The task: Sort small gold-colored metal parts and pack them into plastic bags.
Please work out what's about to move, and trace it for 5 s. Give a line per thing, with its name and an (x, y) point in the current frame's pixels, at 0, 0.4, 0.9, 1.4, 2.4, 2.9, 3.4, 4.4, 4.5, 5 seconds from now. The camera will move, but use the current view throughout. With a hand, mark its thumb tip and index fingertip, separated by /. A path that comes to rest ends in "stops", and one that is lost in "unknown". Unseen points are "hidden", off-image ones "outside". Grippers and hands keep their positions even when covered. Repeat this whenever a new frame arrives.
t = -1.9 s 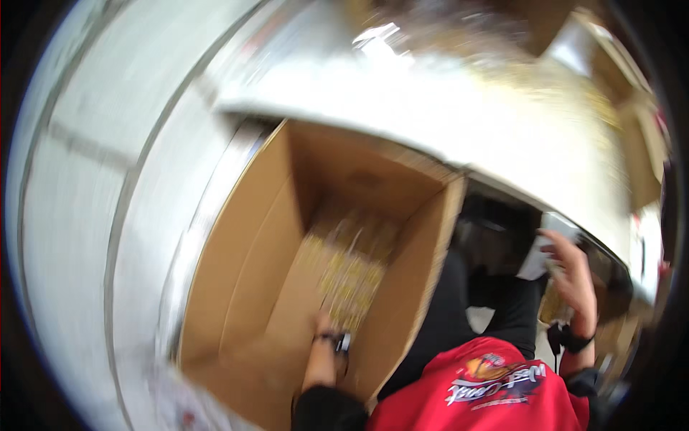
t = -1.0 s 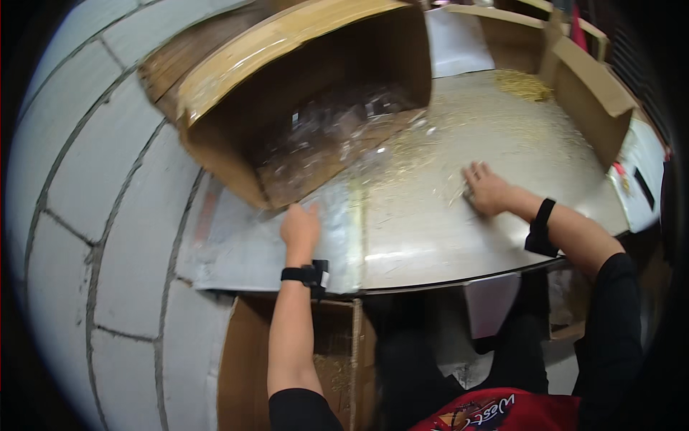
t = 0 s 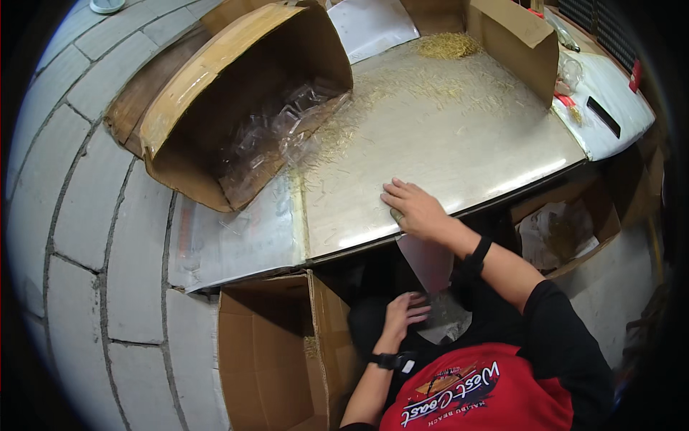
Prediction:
clear plastic case for gold pins: (420, 309) (440, 298) (441, 297) (440, 300) (441, 300) (440, 300) (435, 316) (428, 314) (426, 317) (427, 321)
left hand: (408, 293)/(418, 292) (421, 285)/(433, 284) (418, 283)/(431, 282) (419, 285)/(433, 284) (422, 287)/(433, 285) (422, 286)/(434, 285) (424, 302)/(432, 302) (413, 298)/(422, 295) stops
right hand: (396, 212)/(388, 194) (463, 137)/(464, 118) (435, 175)/(428, 152) (416, 168)/(424, 138) (399, 204)/(396, 180) (449, 263)/(431, 245) (453, 302)/(443, 287) (436, 316)/(424, 295) (438, 316)/(423, 297) (438, 323)/(422, 304)

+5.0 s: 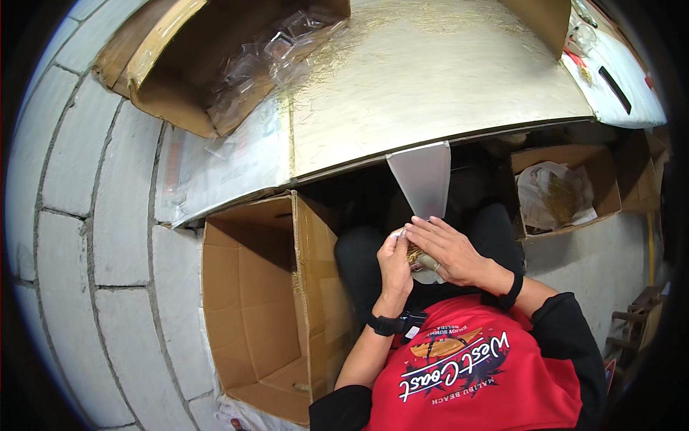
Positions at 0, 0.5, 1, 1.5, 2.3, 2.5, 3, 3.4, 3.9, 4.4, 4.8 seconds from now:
clear plastic case for gold pins: (418, 255) (433, 255) (433, 255) (431, 251) (428, 247) (426, 248) (421, 245) (424, 242) (421, 240) (417, 238) (423, 246)
left hand: (401, 231)/(411, 228) (415, 236)/(427, 237) (416, 234)/(430, 235) (414, 228)/(425, 231) (416, 230)/(421, 228) (419, 232)/(420, 228) (417, 228)/(419, 225) (412, 228)/(416, 223) (405, 228)/(415, 224) (390, 226)/(411, 221) (402, 228)/(416, 222)
right hand: (429, 257)/(412, 233) (436, 235)/(431, 232) (437, 230)/(434, 230) (428, 232)/(430, 230) (438, 227)/(434, 220) (437, 229)/(433, 222) (443, 232)/(424, 205) (437, 229)/(425, 211) (437, 233)/(425, 216) (444, 235)/(445, 200) (426, 254)/(418, 219)

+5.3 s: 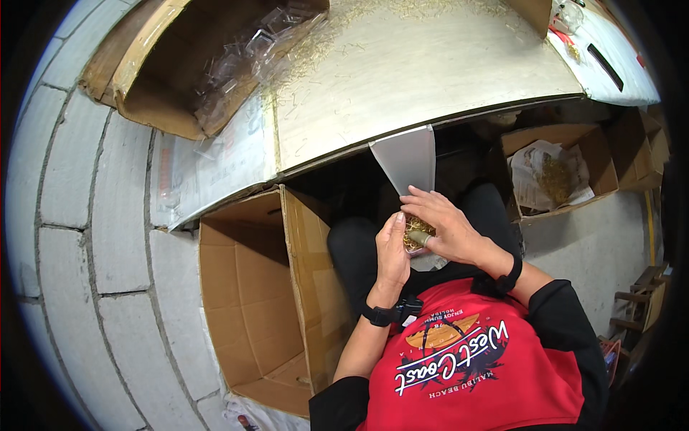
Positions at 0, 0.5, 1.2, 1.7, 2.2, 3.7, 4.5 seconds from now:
clear plastic case for gold pins: (417, 234) (410, 229) (318, 232) (268, 288) (334, 316) hidden hidden
clear plastic case for gold pins: (208, 150) (208, 150) (208, 150) (208, 150) (208, 150) (210, 146) (356, 127)
empty clear plastic case: hidden hidden hidden hidden hidden (310, 35) (347, 62)
left hand: (398, 216)/(411, 211) (389, 215)/(405, 209) (270, 221)/(306, 209) (253, 293)/(260, 286) (326, 322)/(326, 319) (216, 164)/(217, 166) (345, 136)/(346, 129)
right hand: (421, 236)/(407, 206) (427, 249)/(408, 218) (403, 218)/(377, 183) (434, 170)/(406, 140) (416, 178)/(385, 158) (299, 75)/(300, 60) (419, 76)/(423, 59)

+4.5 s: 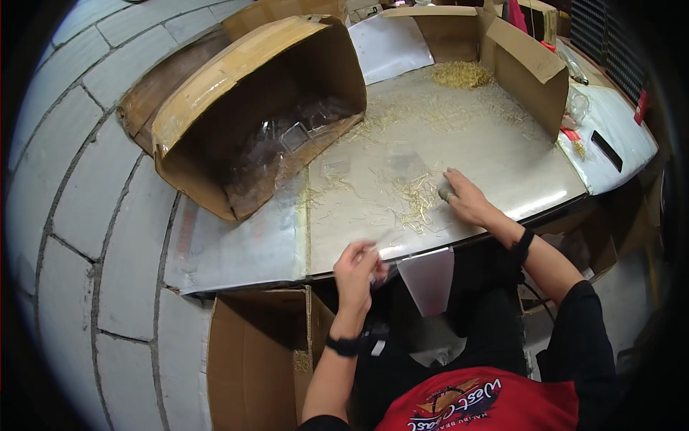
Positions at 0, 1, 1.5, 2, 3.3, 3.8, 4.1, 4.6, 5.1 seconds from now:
clear plastic case for gold pins: (388, 250) (432, 330) (436, 326) (427, 334) (434, 324) (433, 325) (435, 322) (433, 323) (434, 339)
left hand: (374, 252)/(375, 245) (410, 307)/(429, 306) (418, 306)/(434, 308) (412, 311)/(431, 316) (415, 305)/(431, 308) (413, 310)/(428, 309) (418, 307)/(431, 306) (416, 307)/(430, 307) (420, 320)/(436, 327)
right hand: (442, 193)/(446, 173) (405, 238)/(403, 216) (438, 282)/(425, 263) (439, 332)/(426, 323) (449, 304)/(434, 285) (408, 260)/(403, 240) (416, 271)/(409, 247) (445, 304)/(436, 284) (473, 313)/(465, 307)

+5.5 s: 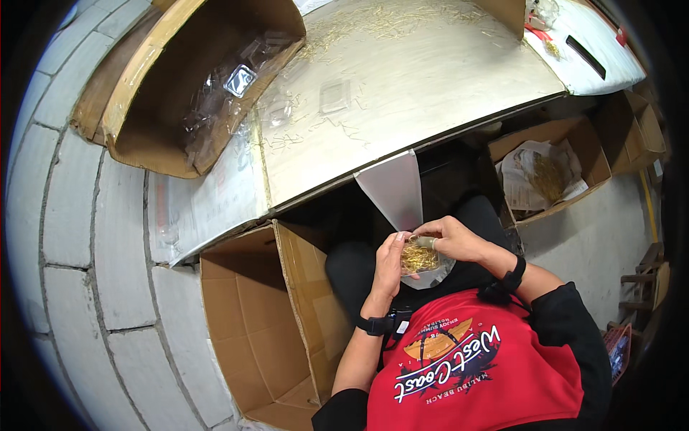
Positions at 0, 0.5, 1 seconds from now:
right hand: (423, 242)/(414, 237) (422, 262)/(407, 245) (433, 219)/(425, 215)

